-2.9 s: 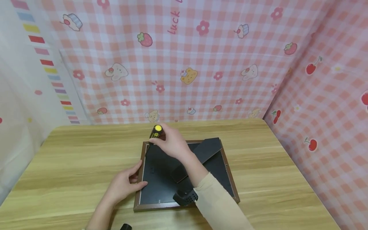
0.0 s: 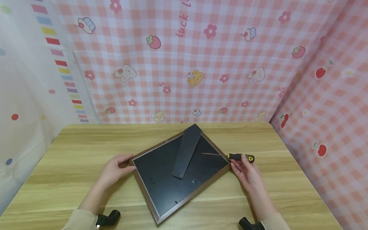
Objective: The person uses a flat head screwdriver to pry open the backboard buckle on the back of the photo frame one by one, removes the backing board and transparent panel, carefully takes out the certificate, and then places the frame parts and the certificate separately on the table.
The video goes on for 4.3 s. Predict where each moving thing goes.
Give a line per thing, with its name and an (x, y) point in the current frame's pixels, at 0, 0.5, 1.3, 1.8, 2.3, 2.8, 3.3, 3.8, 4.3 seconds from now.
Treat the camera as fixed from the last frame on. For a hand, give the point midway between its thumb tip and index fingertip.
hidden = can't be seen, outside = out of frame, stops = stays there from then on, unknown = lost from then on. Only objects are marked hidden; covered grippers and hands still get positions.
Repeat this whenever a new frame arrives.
brown wooden photo frame with black backing: (179, 172) (173, 167) (174, 168) (174, 166) (178, 162) (181, 160) stops
black and yellow flat head screwdriver: (229, 156) (218, 142) (209, 172) (206, 166) (205, 154) (205, 150) (210, 144) (191, 155) (184, 161)
left hand: (136, 159) (130, 169) (140, 151) (142, 164) (148, 173) (151, 172) (152, 168) stops
right hand: (238, 153) (225, 140) (217, 167) (214, 162) (213, 150) (213, 146) (218, 141) (200, 149) (192, 155)

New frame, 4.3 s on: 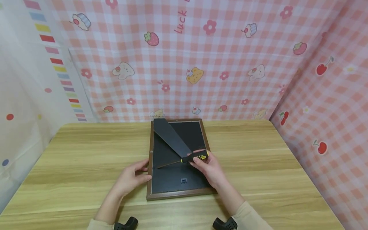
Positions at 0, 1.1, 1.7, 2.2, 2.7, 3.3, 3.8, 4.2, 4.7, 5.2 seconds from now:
black and yellow flat head screwdriver: (183, 160) (181, 162) (175, 153) (168, 147) (164, 146) (154, 145) (156, 144) (172, 147) (199, 148) (208, 147)
left hand: (151, 165) (152, 164) (152, 165) (152, 165) (152, 165) (152, 164) (153, 165) (152, 165) (152, 165) (153, 154)
right hand: (192, 154) (190, 156) (179, 148) (169, 143) (164, 142) (154, 142) (156, 140) (174, 142) (206, 142) (216, 144)

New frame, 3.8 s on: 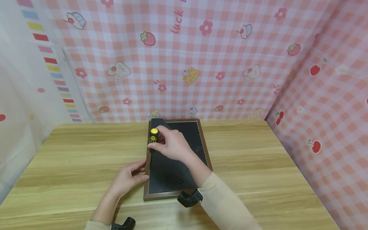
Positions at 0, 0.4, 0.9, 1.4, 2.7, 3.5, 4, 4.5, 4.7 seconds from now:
brown wooden photo frame with black backing: (178, 157) (178, 157) (178, 157) (178, 158) (189, 172) stops
black and yellow flat head screwdriver: (153, 144) (169, 148) (195, 148) (204, 147) (203, 143) (194, 147) (184, 145) stops
left hand: (149, 165) (148, 165) (148, 165) (150, 155) (154, 159) (161, 146) unknown
right hand: (152, 140) (171, 142) (203, 142) (213, 144) (212, 139) (202, 142) (192, 141) stops

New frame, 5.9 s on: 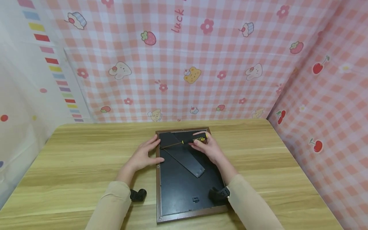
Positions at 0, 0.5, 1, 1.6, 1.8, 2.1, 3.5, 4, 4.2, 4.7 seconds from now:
black and yellow flat head screwdriver: (185, 142) (183, 138) (184, 140) (184, 140) (183, 138) (182, 137) (171, 130) (165, 128) (163, 128) (158, 128)
right hand: (193, 137) (191, 133) (192, 134) (192, 135) (190, 133) (187, 132) (171, 126) (164, 125) (161, 123) (155, 124)

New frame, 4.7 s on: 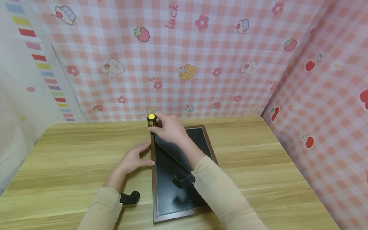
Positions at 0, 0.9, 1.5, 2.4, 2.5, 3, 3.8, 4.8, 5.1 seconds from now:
brown wooden photo frame with black backing: (187, 170) (187, 170) (187, 170) (188, 171) (188, 171) (185, 168) (181, 160) (177, 156) (177, 156)
black and yellow flat head screwdriver: (153, 127) (171, 132) (211, 150) (229, 186) (228, 192) (228, 182) (228, 145) (219, 149) (219, 161)
right hand: (150, 123) (173, 128) (219, 148) (237, 181) (237, 186) (237, 177) (233, 144) (226, 149) (227, 161)

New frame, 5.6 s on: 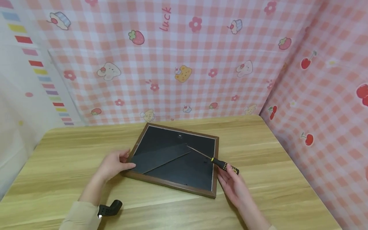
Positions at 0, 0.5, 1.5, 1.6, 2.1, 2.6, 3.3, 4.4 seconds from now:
black and yellow flat head screwdriver: (214, 160) (214, 148) (215, 147) (214, 147) (210, 149) (207, 142) (167, 156) (162, 157)
left hand: (135, 155) (140, 166) (143, 167) (143, 166) (138, 167) stops
right hand: (223, 161) (223, 149) (224, 147) (223, 147) (219, 148) (215, 141) (175, 149) (171, 151)

